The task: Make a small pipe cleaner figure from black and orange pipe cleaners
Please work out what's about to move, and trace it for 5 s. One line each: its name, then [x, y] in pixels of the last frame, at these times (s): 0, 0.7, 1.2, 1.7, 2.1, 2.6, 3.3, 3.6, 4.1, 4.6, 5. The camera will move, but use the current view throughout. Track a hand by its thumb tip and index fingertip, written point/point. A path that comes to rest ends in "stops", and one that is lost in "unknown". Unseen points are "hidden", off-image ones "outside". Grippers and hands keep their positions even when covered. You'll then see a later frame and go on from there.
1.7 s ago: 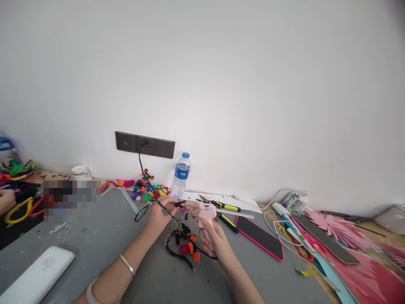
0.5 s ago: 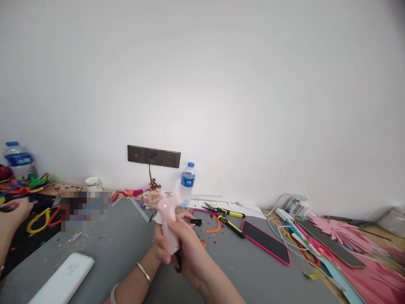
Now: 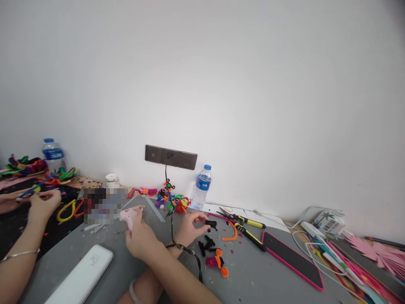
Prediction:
pink hot glue gun: [132, 217] [136, 227] [136, 227] [136, 227] [136, 227] [136, 227] [136, 227] [136, 227] [136, 227] [136, 227] hidden
black and orange pipe cleaner figure: hidden [199, 209] [202, 210] [201, 211] [205, 216] [205, 215] [205, 215] stops
short black pipe cleaner piece: hidden hidden [211, 245] [222, 219] [220, 216] [233, 213] [230, 209] [225, 214] [221, 228] [218, 228] [221, 219]
right hand: [127, 236]/[138, 209] [207, 264]/[209, 270] [215, 244]/[210, 244] [224, 221]/[227, 224] [222, 220]/[221, 217] [229, 216]/[231, 219] [232, 211]/[228, 210] [225, 218]/[224, 218] [226, 226]/[223, 225] [224, 229]/[223, 230] [226, 221]/[225, 224]

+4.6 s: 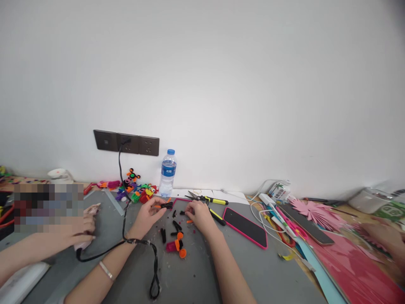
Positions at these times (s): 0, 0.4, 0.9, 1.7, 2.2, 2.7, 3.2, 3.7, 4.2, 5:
short black pipe cleaner piece: [183, 213] [184, 204] [174, 211] [172, 212] [171, 211] hidden hidden hidden hidden hidden
right hand: [189, 213]/[187, 214] [189, 205]/[188, 208] [176, 206]/[175, 209] [176, 207]/[175, 207] [175, 209]/[173, 212] stops

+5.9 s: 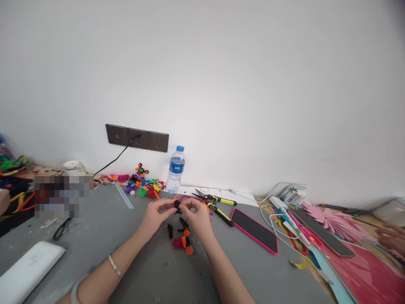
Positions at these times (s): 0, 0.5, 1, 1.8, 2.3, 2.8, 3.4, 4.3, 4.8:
left hand: [176, 209]/[177, 202] [175, 210]/[177, 205] [175, 209]/[176, 204] [175, 204]/[172, 204] [174, 203]/[173, 200] [173, 202]/[171, 194] [174, 205]/[174, 198] [171, 206]/[171, 203] [171, 205]/[172, 203]

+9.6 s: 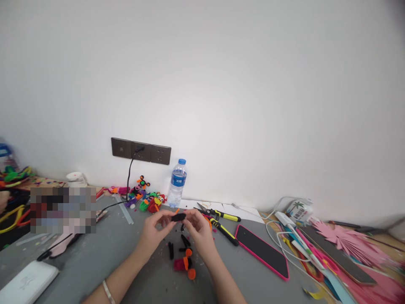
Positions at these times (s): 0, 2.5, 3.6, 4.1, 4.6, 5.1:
pink hot glue gun: [65, 239] [177, 205] [193, 226] [194, 225] stops
black and orange pipe cleaner figure: [178, 217] hidden [173, 208] stops
right hand: [184, 219]/[183, 216] [169, 215]/[159, 221] [188, 232]/[179, 238] [189, 232]/[180, 239] [191, 230]/[181, 239] [192, 229]/[183, 238]

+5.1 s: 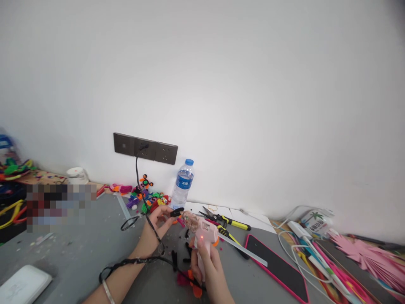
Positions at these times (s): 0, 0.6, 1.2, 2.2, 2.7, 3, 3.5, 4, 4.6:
right hand: [200, 238]/[189, 247] [203, 236]/[191, 245] [205, 237]/[191, 238] [198, 239]/[188, 248] [200, 236]/[190, 245] [203, 234]/[191, 237] [198, 240]/[186, 241] [194, 242]/[185, 248] [193, 242]/[186, 249]

